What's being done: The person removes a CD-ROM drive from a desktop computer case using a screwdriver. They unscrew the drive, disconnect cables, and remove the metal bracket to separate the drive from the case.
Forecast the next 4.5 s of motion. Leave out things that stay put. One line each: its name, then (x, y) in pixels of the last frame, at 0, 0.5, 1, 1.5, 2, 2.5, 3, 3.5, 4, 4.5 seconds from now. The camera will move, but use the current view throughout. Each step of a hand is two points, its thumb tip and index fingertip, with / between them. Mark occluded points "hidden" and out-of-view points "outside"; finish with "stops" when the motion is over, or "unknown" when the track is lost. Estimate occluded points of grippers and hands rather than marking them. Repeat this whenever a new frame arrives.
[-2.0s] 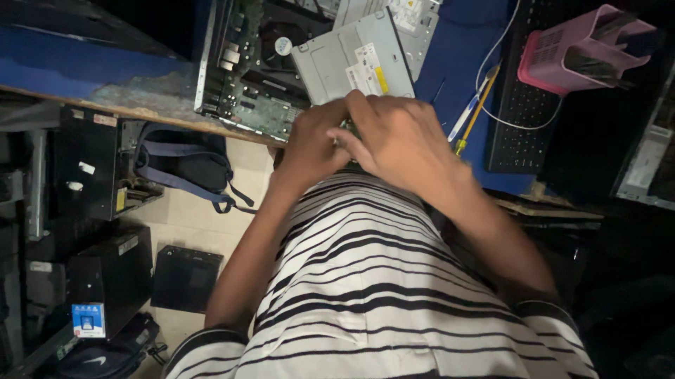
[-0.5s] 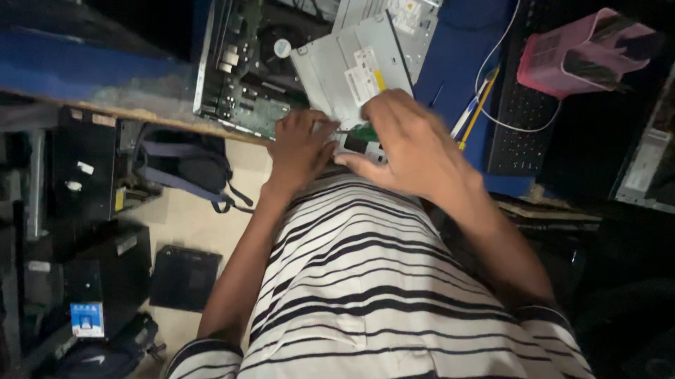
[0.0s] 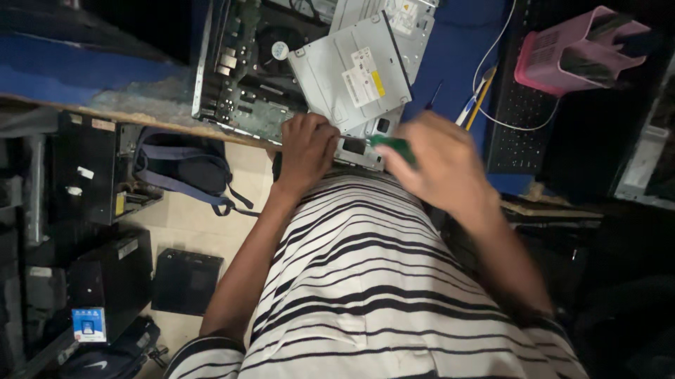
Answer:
optical CD-ROM drive: (349, 74) (349, 74) (349, 74) (349, 74) (349, 74) (355, 74) (428, 113) (403, 121) (380, 126) (343, 107)
green-handled screwdriver: (386, 144) (519, 194) (521, 206) (521, 248) (523, 171) (452, 124) (494, 164) (500, 146) (451, 150) (424, 125)
metal drive cover plate: (351, 74) (351, 74) (351, 74) (351, 74) (351, 74) (359, 75) (386, 103) (416, 134) (382, 126) (345, 107)
left hand: (336, 140)/(335, 131) (332, 141)/(337, 131) (372, 144)/(371, 139) (432, 139)/(445, 120) (307, 91)/(289, 77) (329, 88)/(312, 80) (395, 175)/(408, 186) (376, 132)/(360, 88) (335, 106)/(328, 91) (299, 100)/(298, 88)
right hand: (386, 148)/(407, 139) (537, 197)/(541, 205) (536, 209)/(541, 216) (527, 258)/(531, 262) (492, 161)/(494, 164) (430, 106)/(427, 107) (510, 136)/(480, 124) (469, 130)/(471, 122) (430, 138)/(442, 129) (396, 117)/(398, 106)

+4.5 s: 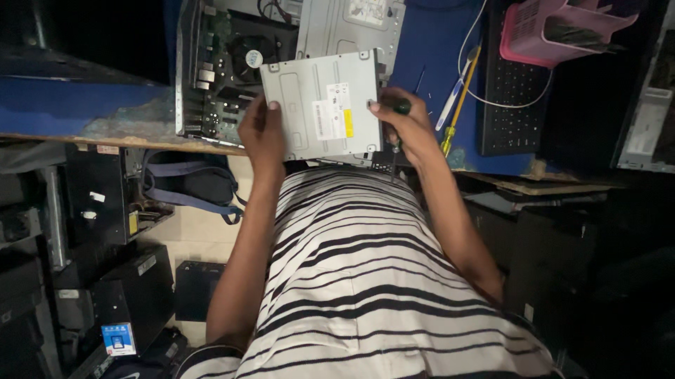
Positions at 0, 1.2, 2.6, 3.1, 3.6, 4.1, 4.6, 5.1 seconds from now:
optical CD-ROM drive: (322, 106) (320, 110) (337, 88) (326, 99) (319, 108) (320, 109) (321, 113) (332, 114)
green-handled screwdriver: (400, 116) (469, 60) (449, 48) stops
metal drive cover plate: (324, 106) (322, 110) (349, 87) (332, 98) (321, 108) (321, 109) (322, 114) (333, 113)
left hand: (276, 105)/(274, 93) (270, 108)/(270, 95) (314, 104)/(295, 72) (302, 121)/(266, 72) (276, 121)/(264, 90) (267, 102)/(256, 78) (279, 126)/(264, 88) (283, 127)/(274, 108)
right hand: (373, 111)/(376, 99) (462, 62)/(470, 42) (373, 99)/(380, 72) (357, 106)/(377, 68) (350, 109)/(360, 74) (270, 97)/(269, 69) (286, 105)/(253, 87) (317, 61)/(302, 32)

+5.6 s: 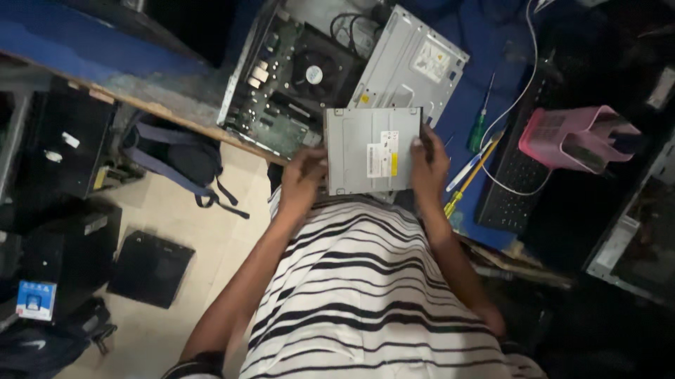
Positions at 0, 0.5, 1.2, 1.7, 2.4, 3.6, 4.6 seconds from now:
optical CD-ROM drive: (372, 151) (375, 137) (407, 136) (408, 136) (369, 134) (361, 139) (361, 139)
metal drive cover plate: (374, 151) (393, 135) (418, 133) (437, 131) (474, 134) (486, 103) hidden
short white ribbon cable: hidden hidden hidden hidden (372, 151) (359, 156) (361, 158)
left hand: (322, 168)/(327, 152) (357, 147)/(351, 111) (421, 157)/(387, 76) (419, 156)/(387, 76) (339, 128)/(326, 92) (327, 117)/(323, 113) (326, 117)/(323, 116)
right hand: (415, 141)/(421, 127) (406, 141)/(413, 112) (422, 172)/(427, 116) (441, 171)/(436, 111) (512, 145)/(507, 129) (515, 136)/(520, 122) (510, 68)/(505, 60)

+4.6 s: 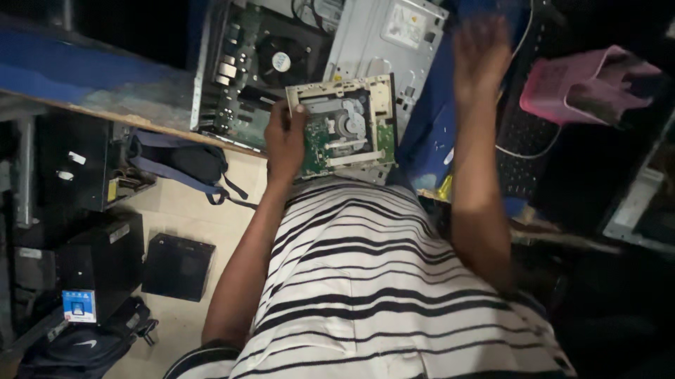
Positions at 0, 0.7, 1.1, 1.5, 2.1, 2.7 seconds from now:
optical CD-ROM drive: (342, 126) (360, 122) (401, 116) (419, 116) (398, 114) (401, 129)
short white ribbon cable: (344, 146) (360, 152) (397, 155) (408, 163) (395, 163) (454, 140)
left hand: (300, 108)/(299, 107) (299, 102)/(301, 88) (342, 168)/(302, 71) (349, 172)/(309, 67) (357, 156)/(327, 95) (353, 166)/(328, 95)
right hand: (497, 23)/(491, 14) (409, 137)/(417, 108) (459, 144)/(457, 124) (477, 148)/(478, 120) (383, 174)/(391, 155) (432, 167)/(436, 164)

